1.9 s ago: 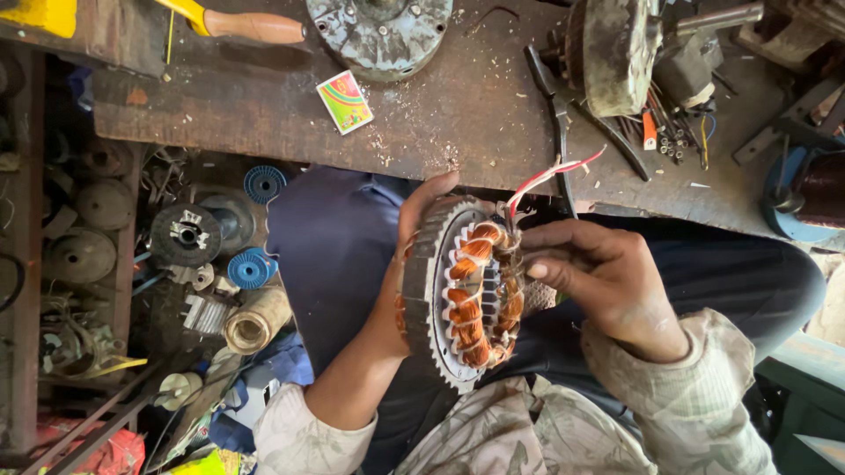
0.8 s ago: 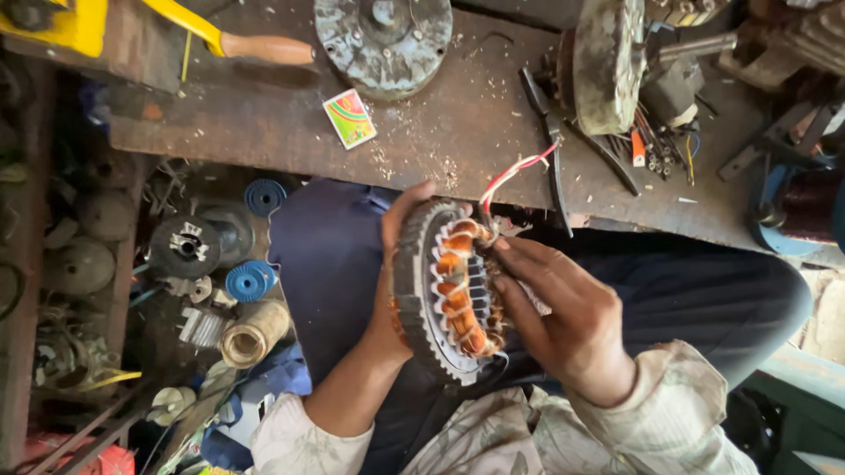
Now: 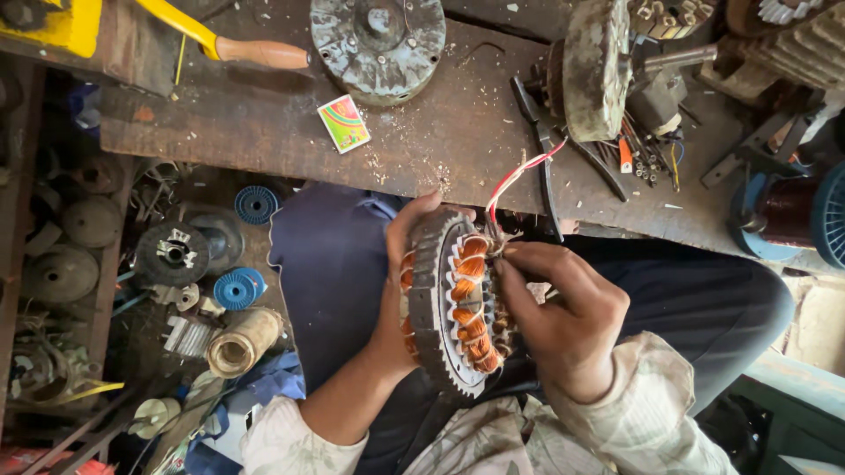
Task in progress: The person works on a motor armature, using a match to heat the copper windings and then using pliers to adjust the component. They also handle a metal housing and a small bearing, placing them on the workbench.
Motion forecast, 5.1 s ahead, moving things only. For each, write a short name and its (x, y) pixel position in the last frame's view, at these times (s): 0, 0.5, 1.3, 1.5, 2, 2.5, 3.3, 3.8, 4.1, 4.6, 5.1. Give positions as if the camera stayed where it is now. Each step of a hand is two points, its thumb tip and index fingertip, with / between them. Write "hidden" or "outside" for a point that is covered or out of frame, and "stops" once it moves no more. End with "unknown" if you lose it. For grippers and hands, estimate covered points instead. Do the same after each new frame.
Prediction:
motor stator with copper windings: (454, 301) (457, 302) (443, 304) (447, 305) (452, 319) (442, 308) (432, 292) (512, 182) (546, 208) (501, 131) (500, 123)
left hand: (481, 282)/(430, 200) (477, 284)/(433, 207) (451, 264)/(425, 195) (456, 266)/(427, 199) (466, 295)/(443, 211) (436, 251)/(423, 194) (417, 243)/(386, 183) (439, 293)/(392, 180) (451, 248)/(401, 174) (533, 137)/(489, 70) (520, 132)/(480, 73)
right hand: (505, 261)/(515, 248) (504, 266)/(513, 250) (509, 279)/(510, 263) (503, 275)/(511, 271) (511, 285)/(525, 271) (502, 279)/(513, 262) (442, 412)/(474, 330) (666, 131)/(593, 147) (777, 102)/(624, 120) (663, 78)/(614, 58) (461, 216)/(477, 189)

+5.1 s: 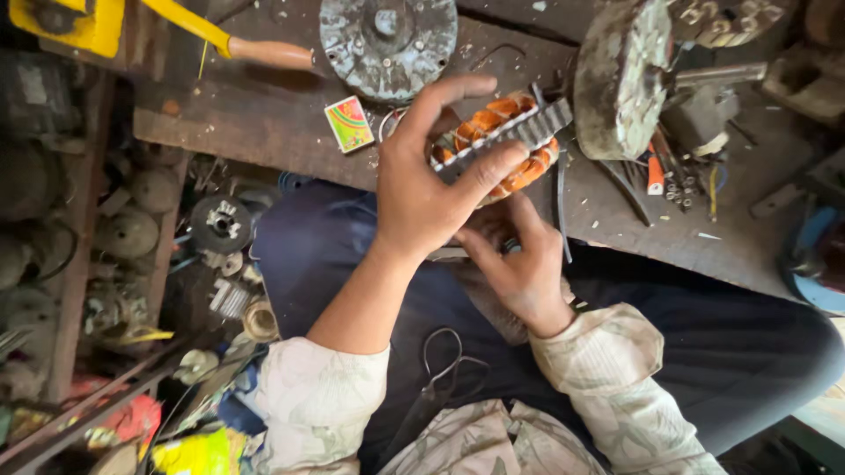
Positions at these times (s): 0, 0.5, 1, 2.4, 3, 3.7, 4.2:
motor stator with copper windings: (499, 145) (498, 145) (498, 148) (500, 153) (495, 145) (468, 105) (457, 100)
left hand: (517, 157)/(482, 91) (511, 149)/(485, 103) (518, 158)/(476, 105) (524, 190)/(465, 102) (509, 151)/(453, 85) (486, 75)/(448, 22) (438, 43)/(422, 14)
right hand: (468, 230)/(487, 204) (491, 224)/(498, 210) (494, 209)/(499, 201) (515, 217)/(541, 188) (546, 220)/(564, 199) (551, 217)/(573, 200) (553, 218)/(574, 200)

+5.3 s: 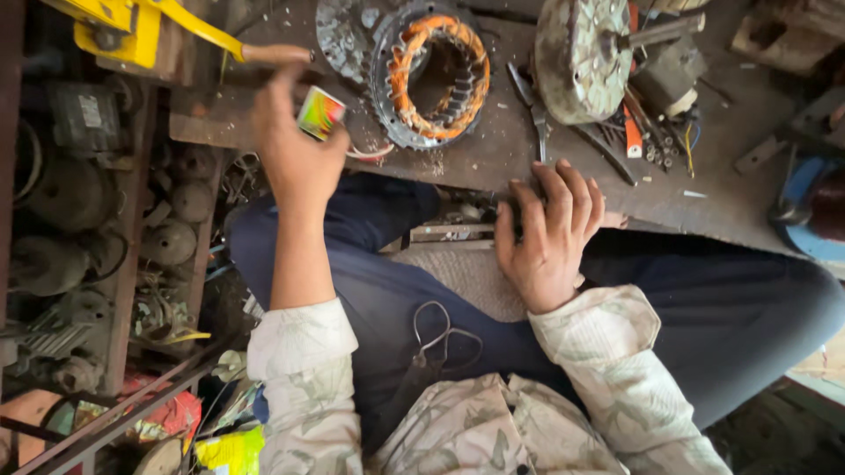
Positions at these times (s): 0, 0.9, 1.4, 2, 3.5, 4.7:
colourful matchbox: (321, 113) (499, 195) (491, 195) (483, 188) (487, 224) (280, 100)
wooden matchstick: hidden hidden hidden (522, 207) (555, 210) (495, 150)
left hand: (334, 125)/(299, 69) (490, 197)/(478, 184) (485, 197)/(473, 192) (477, 189)/(460, 156) (493, 245)/(488, 203) (398, 22)/outside
right hand: (506, 206)/(518, 183) (524, 213)/(541, 198) (511, 211)/(519, 202) (532, 223)/(545, 216) (562, 203)/(566, 186) (516, 154)/(513, 140)

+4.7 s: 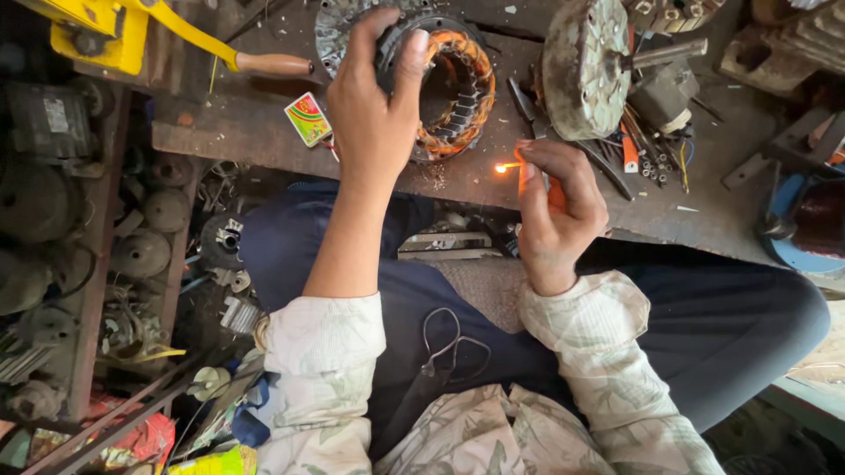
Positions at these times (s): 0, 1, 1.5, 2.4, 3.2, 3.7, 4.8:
motor stator with copper windings: (438, 90) (452, 110) (460, 117) (461, 117) stops
wooden matchstick: (511, 165) (492, 171) (484, 173) (478, 175) (481, 176) (484, 176) (489, 240)
left hand: (420, 42)/(395, 19) (409, 81)/(408, 55) (424, 100)/(422, 73) (439, 109)/(429, 77) (445, 111)/(433, 77) (448, 109)/(435, 75) (444, 114)/(439, 85)
right hand: (531, 169)/(529, 156) (514, 169)/(513, 157) (506, 166)/(504, 152) (498, 170)/(498, 159) (503, 169)/(504, 158) (505, 171)/(510, 161) (514, 240)/(514, 235)

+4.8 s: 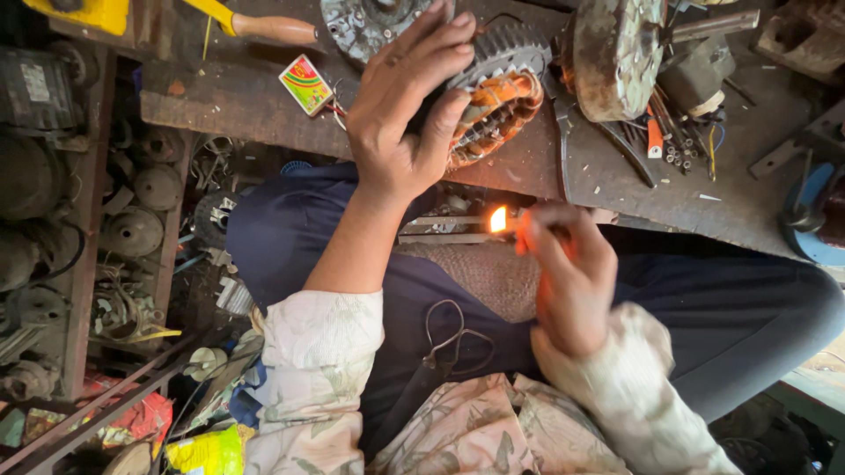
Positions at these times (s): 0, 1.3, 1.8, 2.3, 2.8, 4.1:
motor stator with copper windings: (488, 98) (478, 139) (480, 145) (469, 136) (492, 149) (486, 154)
left hand: (469, 87)/(464, 53) (501, 207)/(431, 101) (484, 232)/(451, 130) (494, 219)/(452, 140) (502, 246)/(468, 145) (462, 168)/(468, 157)
right hand: (533, 228)/(533, 223) (497, 182)/(505, 156) (496, 184)/(509, 155) (501, 172)/(510, 156) (503, 184)/(513, 160) (509, 193)/(518, 154)

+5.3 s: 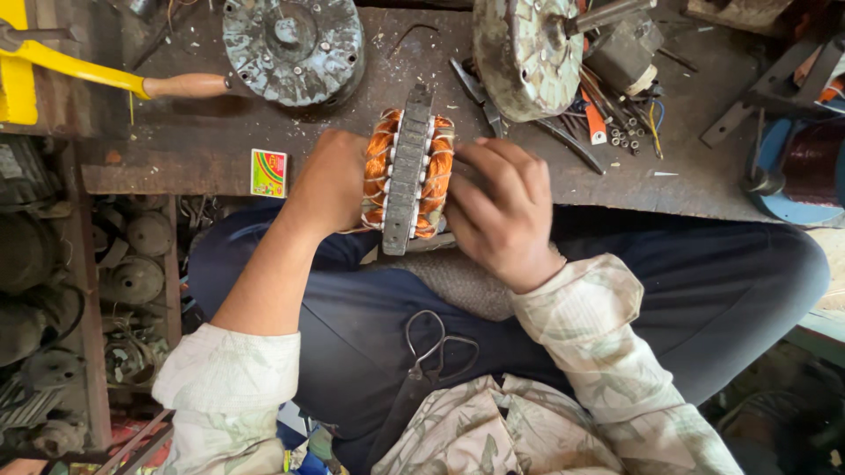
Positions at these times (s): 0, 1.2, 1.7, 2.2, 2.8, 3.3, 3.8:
motor stator with copper windings: (408, 172) (416, 169) (395, 165) (325, 164) (317, 176) (311, 185) (381, 192)
left hand: (400, 190)/(384, 176) (385, 180)/(386, 174) (392, 186)/(381, 169) (334, 157)/(342, 142) (368, 188)/(371, 173) (363, 191)/(367, 175) (373, 208)/(367, 174)
right hand: (461, 197)/(461, 177) (524, 162)/(530, 150) (456, 193)/(452, 177) (419, 197)/(423, 164) (182, 334)/(132, 342) (406, 242)/(385, 226) (448, 212)/(447, 194)

